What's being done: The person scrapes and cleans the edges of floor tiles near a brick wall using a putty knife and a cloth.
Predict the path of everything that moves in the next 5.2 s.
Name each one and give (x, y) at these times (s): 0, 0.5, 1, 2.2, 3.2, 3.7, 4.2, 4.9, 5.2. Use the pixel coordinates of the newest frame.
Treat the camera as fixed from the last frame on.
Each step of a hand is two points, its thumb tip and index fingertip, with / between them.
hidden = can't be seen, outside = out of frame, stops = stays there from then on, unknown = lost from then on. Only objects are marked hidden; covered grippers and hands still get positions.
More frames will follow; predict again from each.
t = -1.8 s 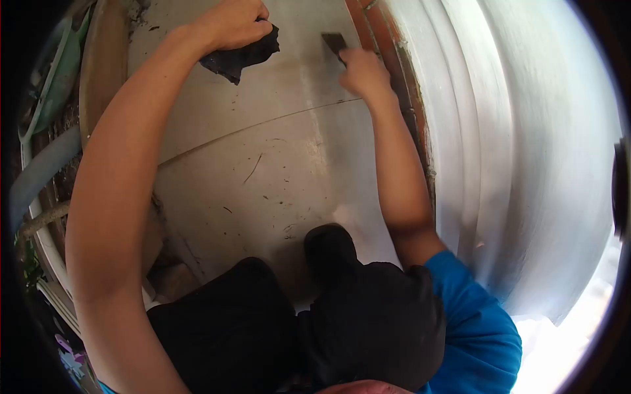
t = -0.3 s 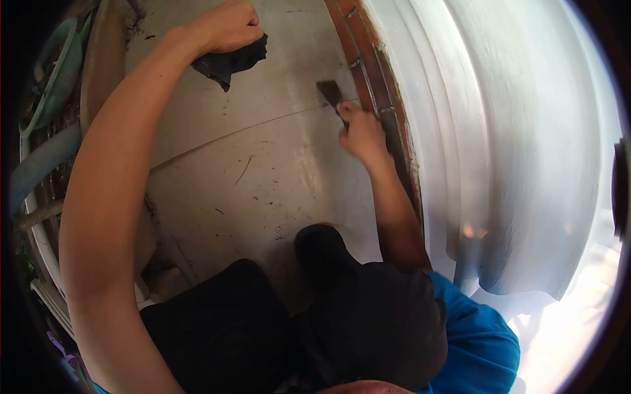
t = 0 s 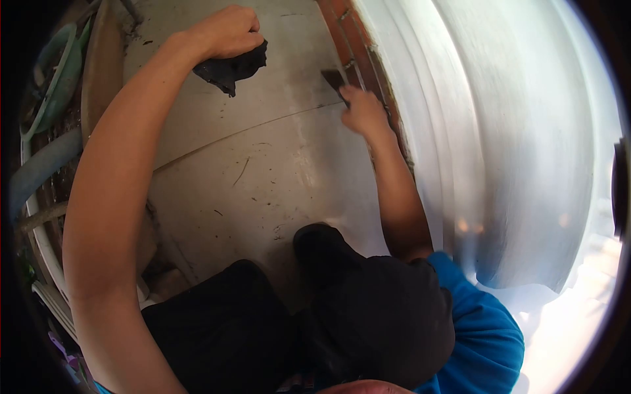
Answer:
putty knife with blue and black handle: (341, 91) (342, 95) (341, 78) hidden (304, 24) (331, 100) (324, 99) (333, 154) (346, 113)
black cloth: (233, 67) (237, 71) (228, 73) (234, 74) (250, 70) (226, 46) (247, 56) (270, 64) (276, 67)
left hand: (248, 36)/(231, 35) (255, 46)/(242, 46) (248, 47)/(232, 50) (252, 49)/(234, 52) (263, 46)/(253, 51) (237, 17)/(236, 19) (256, 29)/(259, 34) (278, 41)/(283, 44) (286, 48)/(288, 50)
right hand: (350, 112)/(343, 91) (349, 114)/(342, 95) (345, 97)/(342, 83) (332, 62)/(329, 52) (310, 34)/(311, 27) (343, 126)/(335, 105) (334, 129)/(327, 108) (346, 186)/(338, 160) (350, 145)/(348, 119)

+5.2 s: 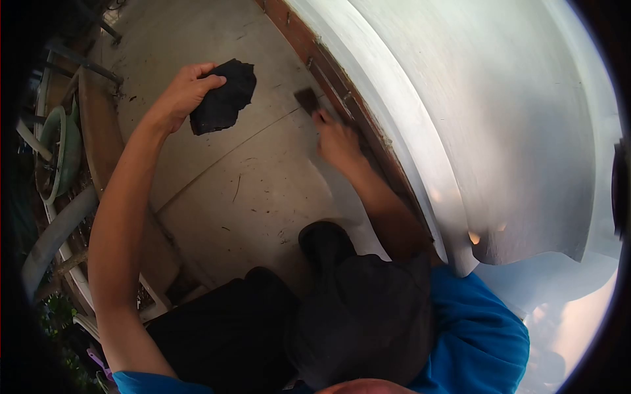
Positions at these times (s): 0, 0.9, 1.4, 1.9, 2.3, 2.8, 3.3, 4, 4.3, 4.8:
putty knife with blue and black handle: (314, 111) (295, 121) (338, 220) (353, 216) (356, 210) (359, 201) (361, 202) (408, 240) (403, 232) (390, 222)
black cloth: (223, 97) (215, 91) (358, 147) (314, 84) (306, 82) (280, 42) (274, 35) (374, 194) (363, 161) (321, 108)
left hand: (223, 79)/(230, 77) (211, 73)/(216, 68) (342, 161)/(356, 158) (301, 91)/(313, 86) (302, 100)/(303, 100) (286, 56)/(287, 58) (276, 43)/(275, 44) (382, 213)/(377, 207) (356, 177)/(356, 173) (329, 132)/(328, 126)
right hand: (327, 141)/(318, 117) (313, 151)/(300, 126) (358, 248)/(345, 229) (374, 240)/(358, 220) (374, 235)/(360, 216) (376, 225)/(364, 204) (373, 223)/(363, 200) (404, 250)/(405, 232) (402, 250)/(403, 230) (393, 243)/(397, 219)

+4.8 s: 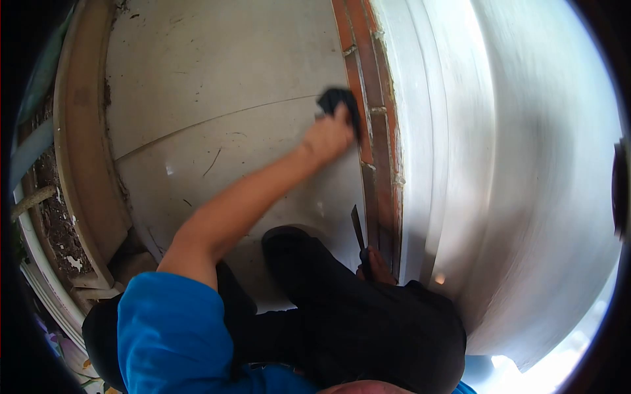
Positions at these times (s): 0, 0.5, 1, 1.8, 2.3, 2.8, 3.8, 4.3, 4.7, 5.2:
putty knife with blue and black handle: (362, 247) (367, 245) (366, 245) (365, 247) (362, 247) (304, 224) outside outside outside hidden
black cloth: (339, 104) (305, 2) (347, 121) (351, 198) (229, 16) (137, 31) (157, 65) (211, 79) (198, 58) (120, 14)
left hand: (337, 135)/(338, 126) (298, 12)/(308, 2) (341, 141)/(341, 129) (352, 222)/(352, 213) (222, 8)/(223, 1) (118, 23)/(136, 9) (170, 78)/(176, 67) (200, 89)/(211, 77) (192, 54)/(195, 44) (115, 14)/(118, 7)
right hand: (357, 269)/(369, 248) (364, 270)/(375, 251) (364, 272)/(376, 252) (371, 259)/(361, 249) (362, 262)/(367, 243) (310, 260)/(323, 228) outside outside outside outside

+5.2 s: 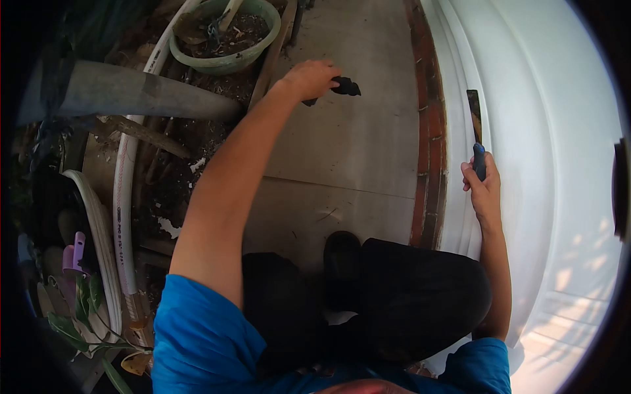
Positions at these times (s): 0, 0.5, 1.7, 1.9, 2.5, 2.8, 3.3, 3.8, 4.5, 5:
putty knife with blue and black handle: (478, 141) (478, 139) (500, 149) (506, 137) (505, 108) (514, 110) (521, 106) (516, 106) (516, 114) (511, 47)
black cloth: (337, 87) (326, 102) (320, 70) (318, 69) (334, 73) (324, 80) (315, 80) (317, 80) (319, 72) (318, 73)
left hand: (336, 84)/(335, 78) (313, 99)/(317, 91) (310, 68)/(312, 60) (311, 68)/(312, 59) (331, 70)/(329, 66) (322, 77)/(321, 73) (316, 77)/(313, 73) (313, 75)/(312, 72) stops
right hand: (464, 163)/(470, 163) (466, 159)/(472, 160) (489, 165)/(493, 156) (495, 156)/(502, 145) (502, 127)/(505, 113) (503, 126)/(508, 116) (507, 118)/(519, 109) (502, 115)/(511, 110) (501, 121)/(511, 120) (525, 47)/(506, 62)

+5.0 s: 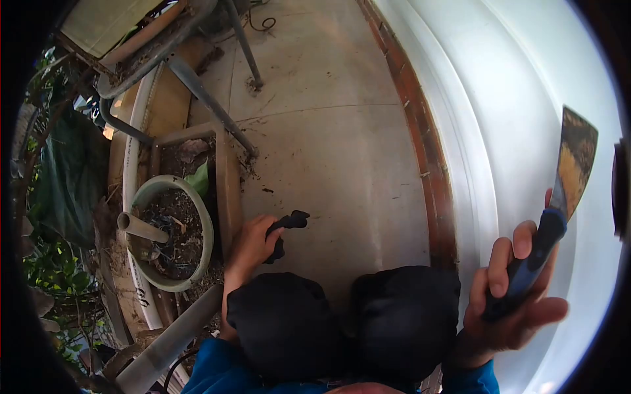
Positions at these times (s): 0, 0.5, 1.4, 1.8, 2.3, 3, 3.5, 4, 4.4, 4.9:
putty knife with blue and black handle: (558, 210) (553, 248) (550, 238) (513, 245) (530, 225) (509, 224) (503, 180) (451, 187) (429, 234) (428, 233)
black cloth: (283, 229) (284, 230) (283, 228) (283, 228) (282, 227) (282, 228) (282, 229) (285, 228) (285, 228) (295, 220)
left hand: (280, 230)/(277, 223) (280, 231)/(275, 224) (280, 230)/(274, 223) (280, 229)/(276, 223) (280, 229)/(275, 222) (280, 229)/(275, 224) (280, 228)/(275, 222) (282, 229)/(276, 222) (277, 227)/(274, 220) (288, 219)/(284, 214)
right hand: (569, 305)/(542, 201) outside/(523, 315) unknown

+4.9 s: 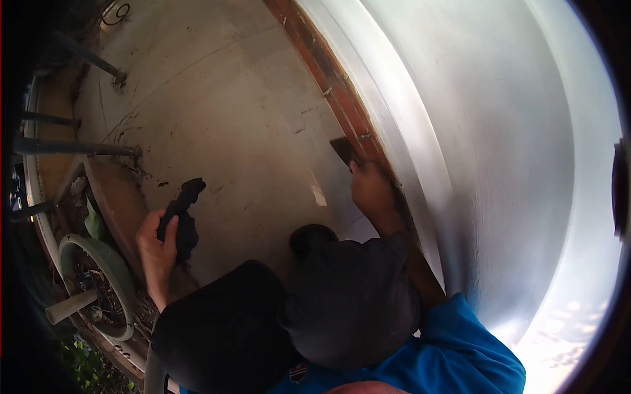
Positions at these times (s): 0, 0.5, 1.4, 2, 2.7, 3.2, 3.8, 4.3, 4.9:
putty knife with blue and black handle: (351, 162) (342, 146) (324, 119) (324, 119) (330, 132) (319, 116) (313, 99) (320, 131) (318, 138)
black cloth: (181, 215) (165, 172) (180, 173) (177, 174) (179, 174) (186, 175) (192, 174) (187, 175) (191, 179)
left hand: (172, 218)/(168, 213) (155, 170)/(150, 167) (172, 169)/(167, 164) (172, 173)/(168, 168) (173, 173)/(169, 168) (181, 175)/(177, 170) (185, 174)/(182, 169) (183, 174)/(178, 169) (188, 178)/(183, 172)
right hand: (355, 179)/(353, 163) (347, 162)/(344, 148) (331, 139)/(329, 123) (330, 138)/(329, 121) (338, 148)/(335, 136) (327, 130)/(323, 118) (320, 114)/(316, 104) (331, 149)/(326, 138) (327, 157)/(320, 142)

